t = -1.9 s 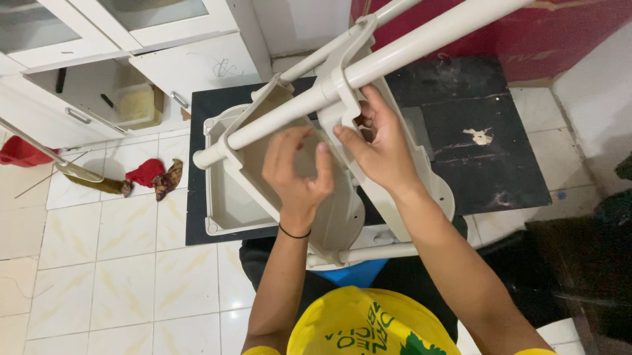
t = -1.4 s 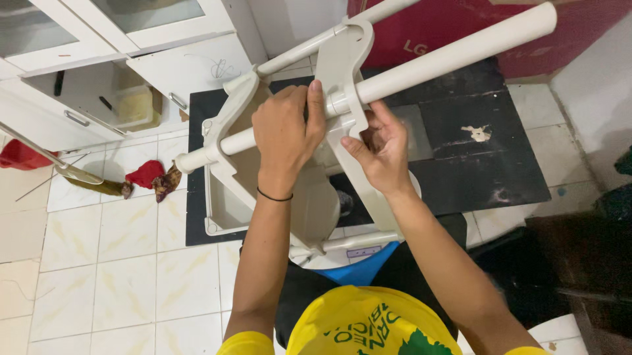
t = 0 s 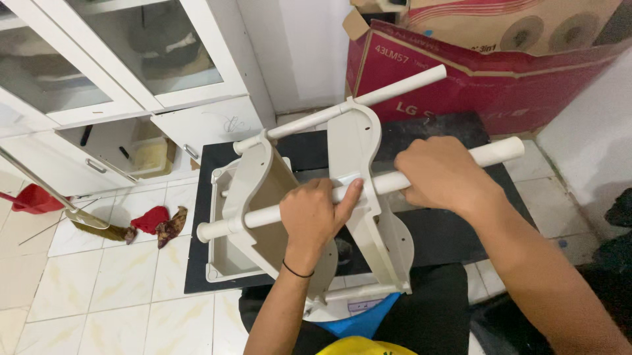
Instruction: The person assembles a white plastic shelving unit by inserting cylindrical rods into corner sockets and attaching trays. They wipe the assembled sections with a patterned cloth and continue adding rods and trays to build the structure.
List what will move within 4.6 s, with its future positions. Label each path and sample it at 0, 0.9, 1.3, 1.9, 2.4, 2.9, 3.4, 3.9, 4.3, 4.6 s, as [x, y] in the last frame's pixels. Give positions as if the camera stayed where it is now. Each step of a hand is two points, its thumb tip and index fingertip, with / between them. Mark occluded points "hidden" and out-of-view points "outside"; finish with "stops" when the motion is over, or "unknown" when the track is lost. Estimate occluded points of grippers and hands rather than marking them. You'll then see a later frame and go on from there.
white plastic shelving unit: [321, 207] [305, 184] [320, 191] [319, 191] [325, 189] [326, 188] [321, 187] stops
white plastic rod: [446, 166] [429, 193] [447, 193] [443, 183] [438, 195] [440, 197] [432, 191] stops
left hand: [360, 183]/[330, 203] [346, 204]/[322, 223] [355, 200]/[333, 221] [350, 196]/[332, 214] [342, 202]/[327, 217] [339, 204]/[325, 220] [338, 203]/[324, 222] stops
right hand: [410, 191]/[412, 180] [395, 207]/[395, 203] [408, 205]/[409, 203] [437, 203]/[455, 193] [407, 181]/[404, 210] [400, 184]/[400, 210] [397, 184]/[398, 206] [398, 191]/[399, 211] [394, 175]/[395, 202] [395, 180]/[398, 204]

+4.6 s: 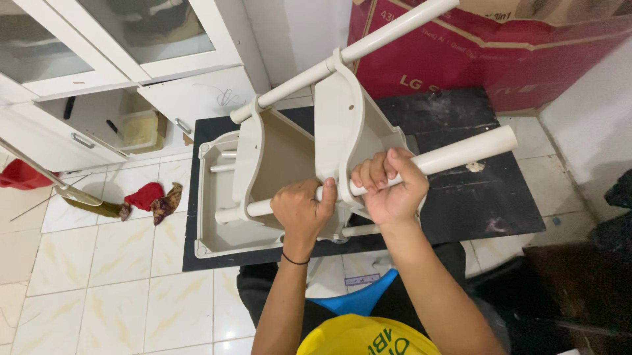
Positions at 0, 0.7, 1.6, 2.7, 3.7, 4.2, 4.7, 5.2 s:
white plastic shelving unit: [316, 161] [315, 160] [316, 159] [333, 159] [397, 148] [388, 153] [364, 146] [364, 146]
white plastic rod: [433, 163] [437, 160] [453, 157] [374, 203] [407, 196] [388, 199] [308, 214] [224, 205]
left hand: [333, 178]/[317, 199] [334, 177]/[318, 199] [333, 177]/[319, 196] [305, 168]/[301, 184] [322, 189]/[335, 206] [308, 204]/[323, 209] [305, 221]/[303, 207] [226, 201]/[229, 205]
right hand: [396, 151]/[399, 177] [399, 145]/[401, 172] [412, 149]/[416, 175] [370, 213]/[371, 204] [415, 201]/[412, 192] [395, 208]/[394, 197] [316, 241]/[312, 229] [261, 218]/[248, 198]

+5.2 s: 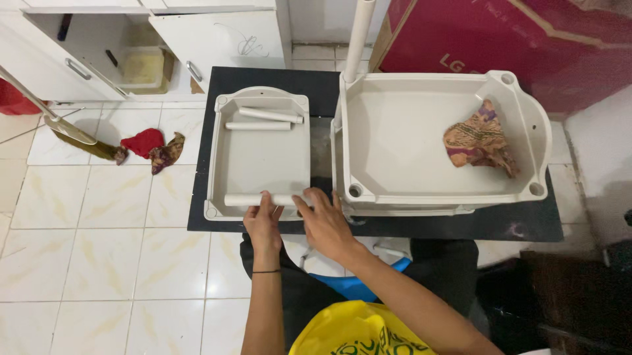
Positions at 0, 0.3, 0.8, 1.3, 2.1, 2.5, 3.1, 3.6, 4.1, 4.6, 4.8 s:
white plastic shelving unit: [434, 141] [434, 141] [434, 141] [434, 141] [434, 141] [434, 141] [464, 157] [449, 169] [454, 179] [444, 182] [437, 170]
white plastic rod: [267, 200] [273, 169] [286, 168] [283, 162] stops
left hand: [265, 192]/[268, 197] [272, 169]/[265, 171] [280, 167]/[278, 176] [278, 162]/[283, 174] [291, 179]/[294, 195] [339, 170]/[327, 157] [376, 163]/[368, 148] [358, 136]/[367, 130] [359, 150]/[366, 143] [348, 201]/[343, 183] [352, 223]/[338, 204]
right hand: [307, 221]/[296, 196] [293, 191]/[285, 165] [298, 192]/[296, 166] [299, 181]/[302, 156] [308, 208]/[306, 186] [374, 244]/[392, 195] [383, 250]/[404, 232] [463, 259]/[502, 249] [434, 245]/[494, 238] [457, 263]/[507, 246] [473, 256]/[509, 223]

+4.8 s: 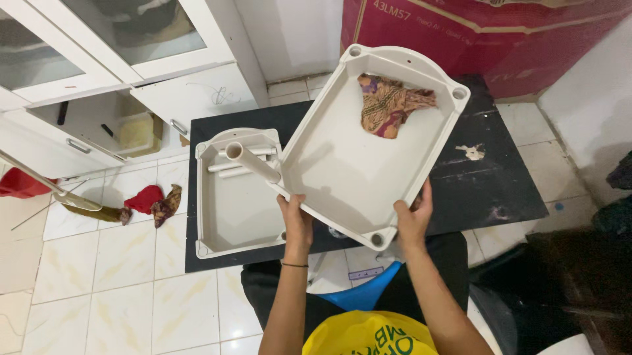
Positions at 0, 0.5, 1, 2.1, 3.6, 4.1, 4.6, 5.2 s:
white plastic shelving unit: [367, 148] [360, 150] [361, 144] [369, 133] [369, 135] [370, 135] [373, 136] [380, 143]
white plastic rod: [255, 164] [255, 164] [255, 164] [304, 195] [304, 193] [303, 193] [310, 188] [331, 138]
left hand: [300, 196]/[291, 186] [342, 216]/[321, 212] [350, 217]/[343, 212] [332, 198]/[324, 176] [334, 198]/[325, 176] [331, 191]/[325, 177] [346, 206]/[330, 178] [367, 178]/[351, 166]
right hand: [397, 203]/[421, 174] [418, 177]/[417, 144] [421, 160]/[416, 136] [294, 192]/[306, 195] [299, 207]/[314, 209] [293, 183]/[308, 199] [302, 172]/[315, 186] [323, 128]/[338, 142]

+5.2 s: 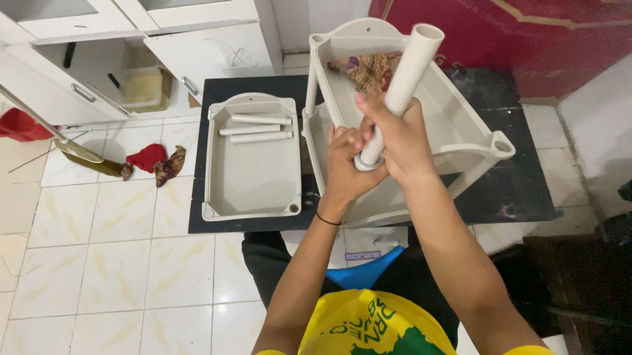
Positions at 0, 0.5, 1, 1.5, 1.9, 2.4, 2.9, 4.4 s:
white plastic shelving unit: [400, 128] [396, 132] [406, 134] [401, 131] [404, 131] [409, 130] [406, 130] [378, 126]
white plastic rod: [397, 99] [398, 96] [422, 95] [428, 96] [447, 88] [447, 92] [467, 87] [377, 137]
left hand: [390, 160]/[376, 146] [390, 162]/[384, 152] [398, 162]/[390, 150] [405, 167]/[401, 155] [415, 159]/[402, 154] [417, 165]/[408, 155] [417, 168]/[403, 165] [339, 200]/[332, 193]
right hand: [358, 100]/[371, 117] [365, 114]/[391, 123] [382, 96]/[403, 115] [394, 106]/[418, 119] [406, 86]/[430, 106] [412, 100]/[435, 117] [426, 80]/[447, 102] [350, 142]/[371, 151]

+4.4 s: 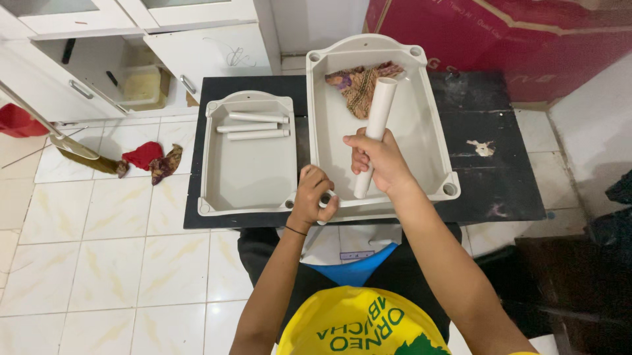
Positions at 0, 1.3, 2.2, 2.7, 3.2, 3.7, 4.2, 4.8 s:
white plastic rod: [374, 136] [251, 176] [260, 145] [257, 135] [263, 152] stops
left hand: [336, 199]/[330, 192] [246, 177]/[243, 170] [250, 145]/[258, 155] [261, 124]/[259, 126] [272, 137]/[273, 137] [268, 133]/[276, 124] [236, 112]/[228, 108] [233, 134]/[222, 127]
right hand: [348, 141]/[368, 150] [257, 183]/[244, 168] [270, 171]/[267, 143] [271, 189]/[262, 177] [274, 180]/[269, 166] [267, 180]/[264, 165] [272, 160]/[278, 146] [275, 166]/[285, 152]

